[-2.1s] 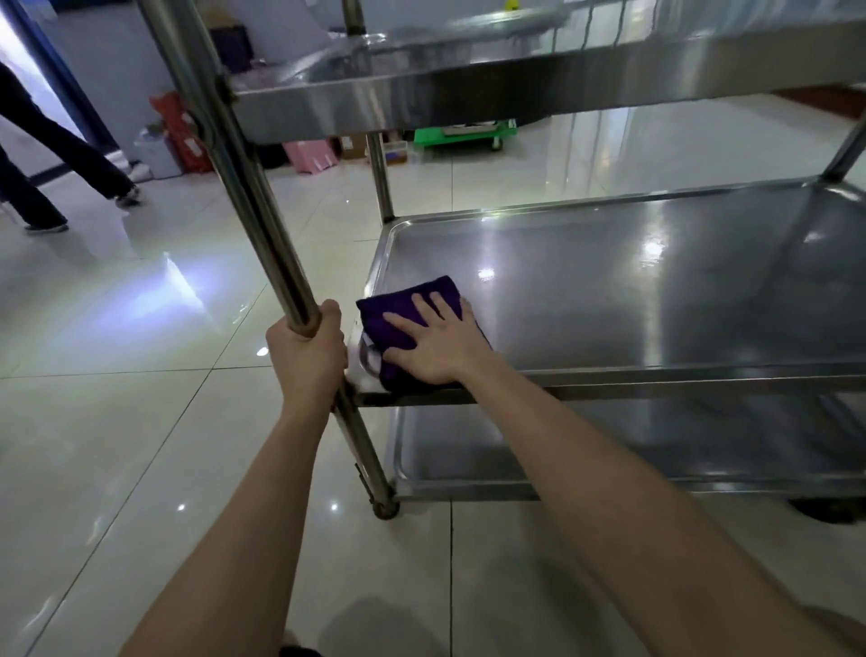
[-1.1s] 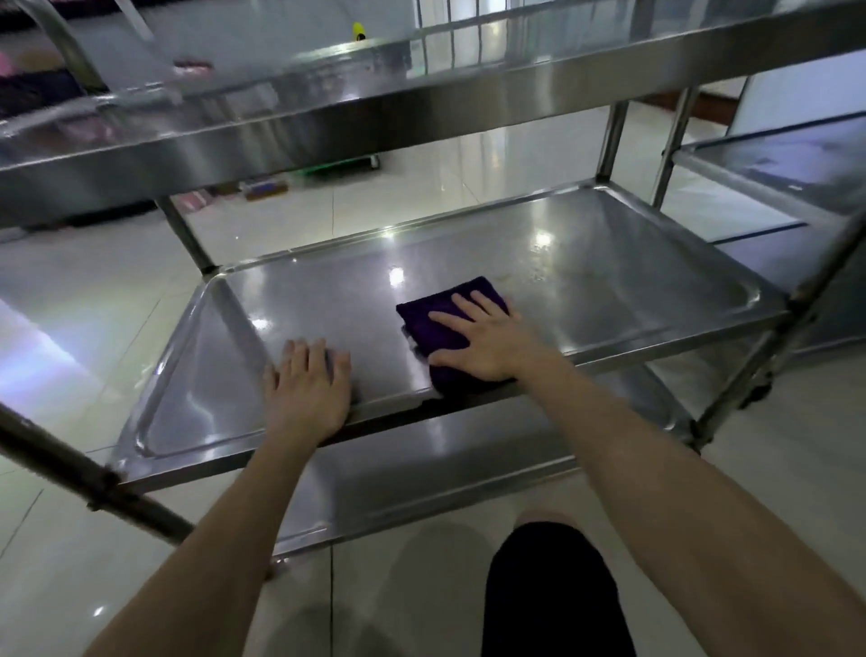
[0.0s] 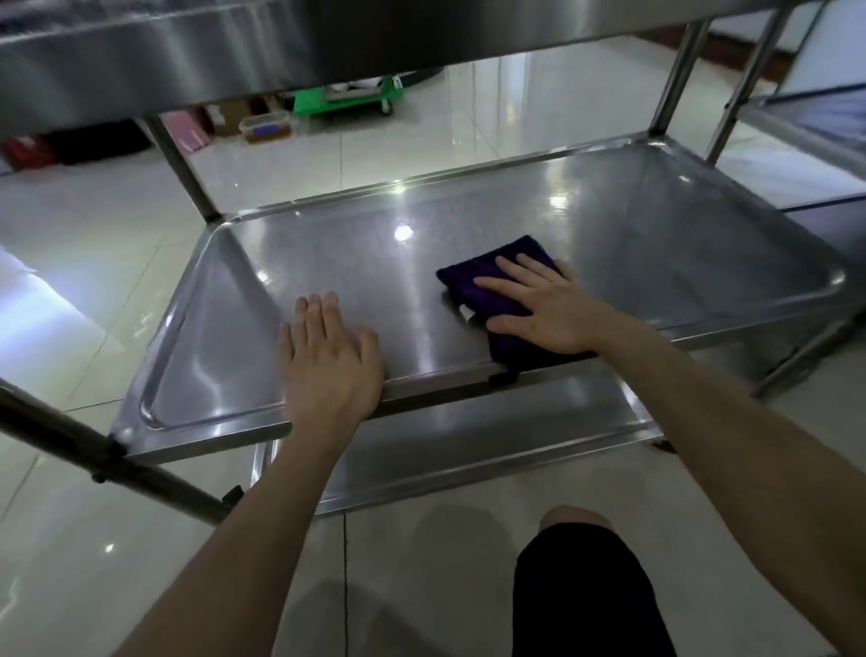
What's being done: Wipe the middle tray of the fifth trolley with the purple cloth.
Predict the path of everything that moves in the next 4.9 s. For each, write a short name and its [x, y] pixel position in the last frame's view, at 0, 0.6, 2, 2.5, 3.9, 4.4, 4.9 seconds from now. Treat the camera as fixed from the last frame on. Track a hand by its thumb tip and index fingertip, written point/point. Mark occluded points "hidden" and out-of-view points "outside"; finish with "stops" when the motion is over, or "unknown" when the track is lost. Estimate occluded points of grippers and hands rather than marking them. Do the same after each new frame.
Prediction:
purple cloth: [511, 303] [444, 318] [648, 282] [616, 190] [633, 286] [649, 306] [597, 319]
left hand: [359, 325]/[328, 294] [371, 322]/[353, 300] [492, 288]/[457, 270] [511, 287]/[470, 257] [501, 293]/[456, 266] [510, 285]/[466, 265] [365, 423]/[308, 350]
right hand: [486, 316]/[481, 275] [418, 336]/[428, 288] [624, 292]/[616, 248] [576, 191]/[590, 167] [618, 304]/[594, 262] [610, 309]/[611, 278] [566, 373]/[560, 287]

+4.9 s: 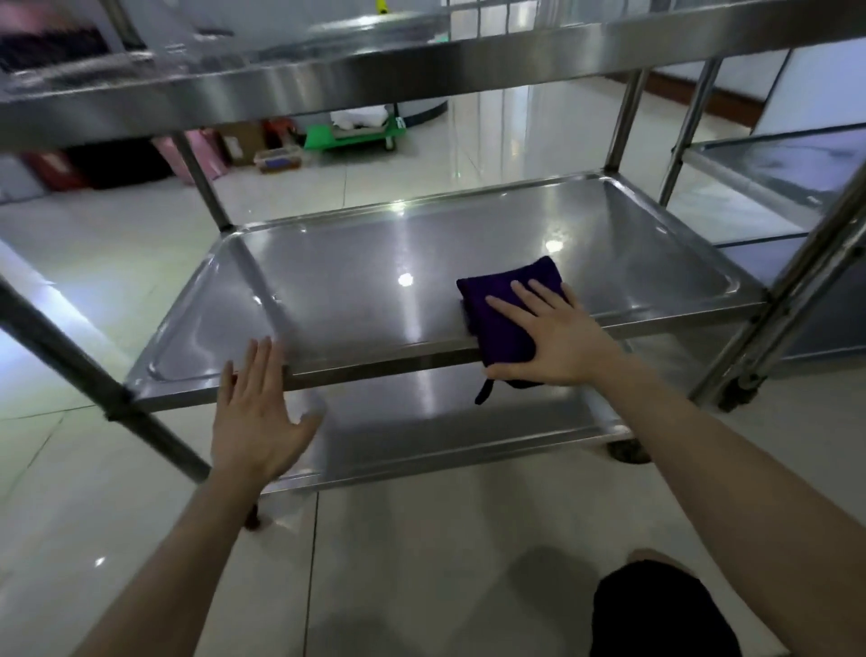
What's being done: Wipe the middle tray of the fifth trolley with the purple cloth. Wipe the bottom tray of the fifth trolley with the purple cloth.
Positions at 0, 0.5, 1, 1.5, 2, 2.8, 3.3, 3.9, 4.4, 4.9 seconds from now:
purple cloth: [518, 321] [359, 346] [368, 280] [343, 370] [351, 360] [327, 509] [346, 468] [283, 457] [355, 426] [288, 431]
left hand: [316, 403]/[273, 342] [284, 430]/[266, 364] [298, 434]/[268, 356] [265, 351]/[264, 331] [299, 326]/[302, 305] [302, 472]/[301, 468] [249, 515]/[222, 538] [211, 454]/[214, 472] stops
right hand: [488, 364]/[493, 295] [318, 384]/[339, 324] [320, 291]/[347, 258] [309, 361]/[327, 334] [353, 308]/[367, 287] [361, 473]/[375, 449] [328, 488]/[337, 451] [246, 465]/[265, 427] [325, 429]/[343, 397] [253, 435]/[274, 400]

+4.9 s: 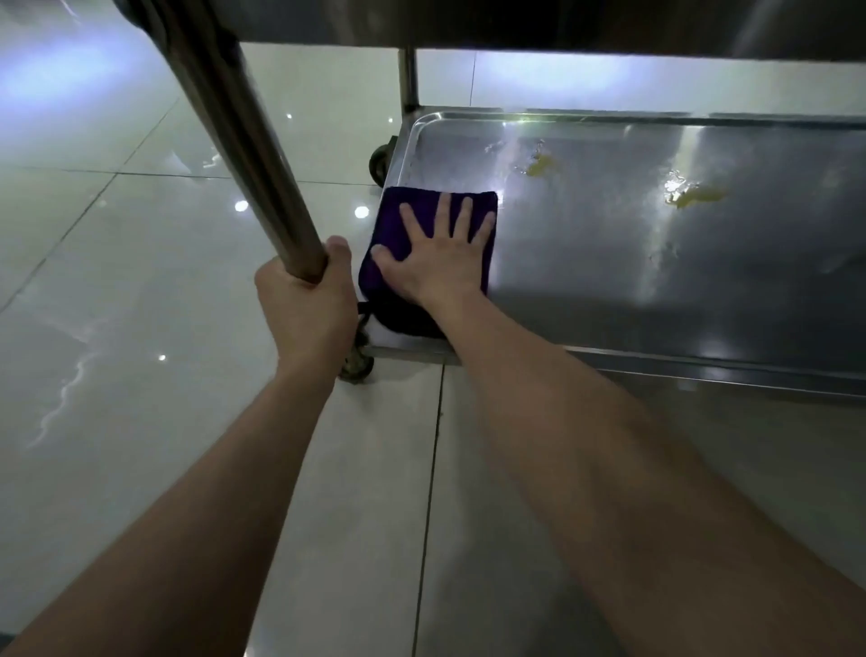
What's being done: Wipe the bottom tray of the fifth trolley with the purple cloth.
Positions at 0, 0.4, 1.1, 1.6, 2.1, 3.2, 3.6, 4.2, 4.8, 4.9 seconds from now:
purple cloth: [430, 257] [486, 316] [415, 269] [677, 282] [426, 275] [720, 326] outside [751, 280] outside outside
left hand: [336, 245]/[334, 273] [332, 246]/[332, 274] [331, 248]/[331, 268] [333, 248]/[333, 269] [330, 248]/[333, 272] [641, 315]/[608, 308] [813, 372]/[672, 329] [781, 372]/[672, 297] [793, 373]/[683, 295] [792, 373]/[683, 295]
right hand: [381, 248]/[413, 205] [450, 311]/[459, 264] [373, 266]/[401, 222] [640, 270]/[664, 233] [383, 274]/[408, 230] [696, 322]/[697, 273] outside [718, 277]/[723, 232] outside outside

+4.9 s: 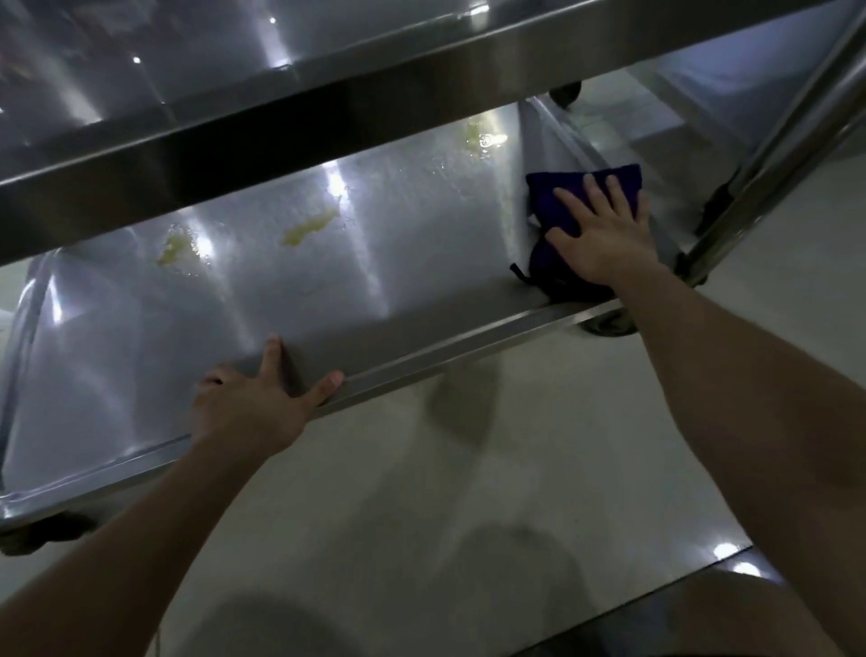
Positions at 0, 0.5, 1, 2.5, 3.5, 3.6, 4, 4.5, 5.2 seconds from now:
purple cloth: [586, 232] [403, 311] [575, 240] [272, 296] [238, 378] [199, 392] [86, 343] [70, 464] outside
left hand: [342, 372]/[274, 330] [339, 375]/[272, 331] [341, 374]/[275, 331] [197, 447]/[135, 418] outside outside outside outside outside
right hand: [549, 229]/[562, 189] [365, 331]/[367, 280] [540, 238]/[551, 197] [218, 313]/[238, 259] [179, 407]/[200, 338] [137, 425]/[157, 354] [19, 378]/[39, 319] [15, 532]/[12, 449] [33, 625]/outside

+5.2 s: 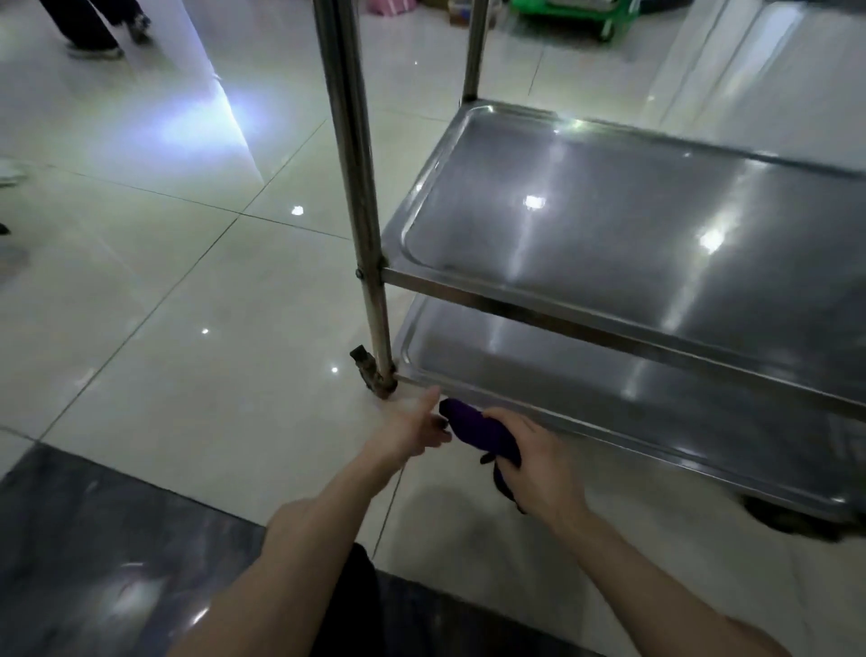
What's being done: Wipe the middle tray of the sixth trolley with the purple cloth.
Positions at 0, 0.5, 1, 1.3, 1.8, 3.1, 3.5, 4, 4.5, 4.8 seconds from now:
purple cloth: [484, 436] outside hidden outside outside outside outside outside [865, 14] [827, 129]
left hand: [439, 382]/[446, 418] outside unknown

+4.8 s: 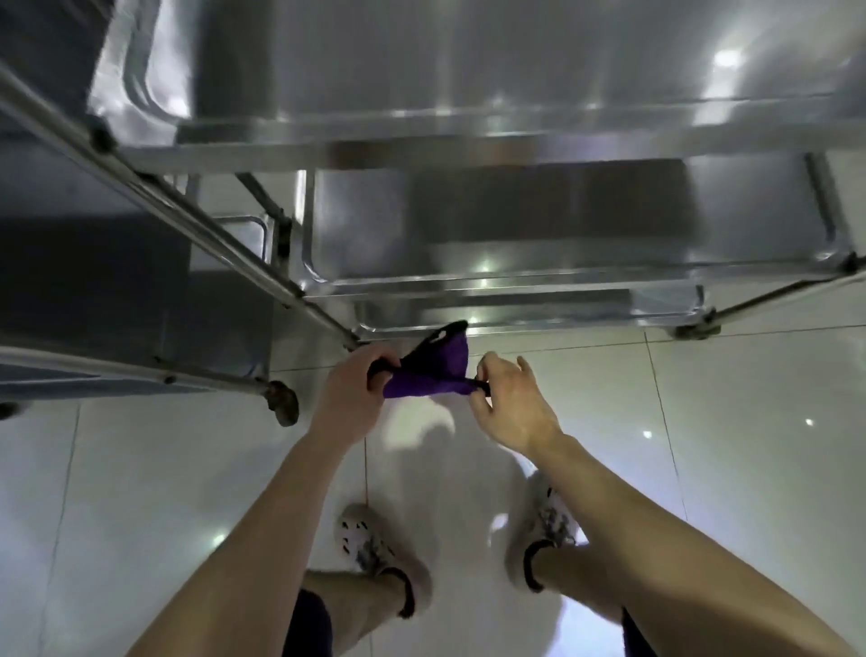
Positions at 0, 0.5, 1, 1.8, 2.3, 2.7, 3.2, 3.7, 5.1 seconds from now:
purple cloth: [430, 370] [419, 372] [415, 357] [422, 317] [409, 253] [399, 306] [460, 260] [384, 297] [485, 298]
left hand: [382, 375]/[397, 367] [402, 356]/[412, 360] [384, 341]/[397, 337] [340, 302]/[341, 313] [343, 327]/[341, 334] [339, 324]/[338, 329] [342, 325]/[349, 335] [337, 323]/[346, 334] [427, 318]/[423, 315]
right hand: [481, 395]/[483, 386] [441, 361]/[440, 360] [447, 356]/[454, 352] [389, 333]/[393, 305] [375, 260]/[381, 235] [368, 320]/[368, 295] [426, 265]/[436, 241] [355, 313]/[352, 287] [460, 291]/[458, 261]

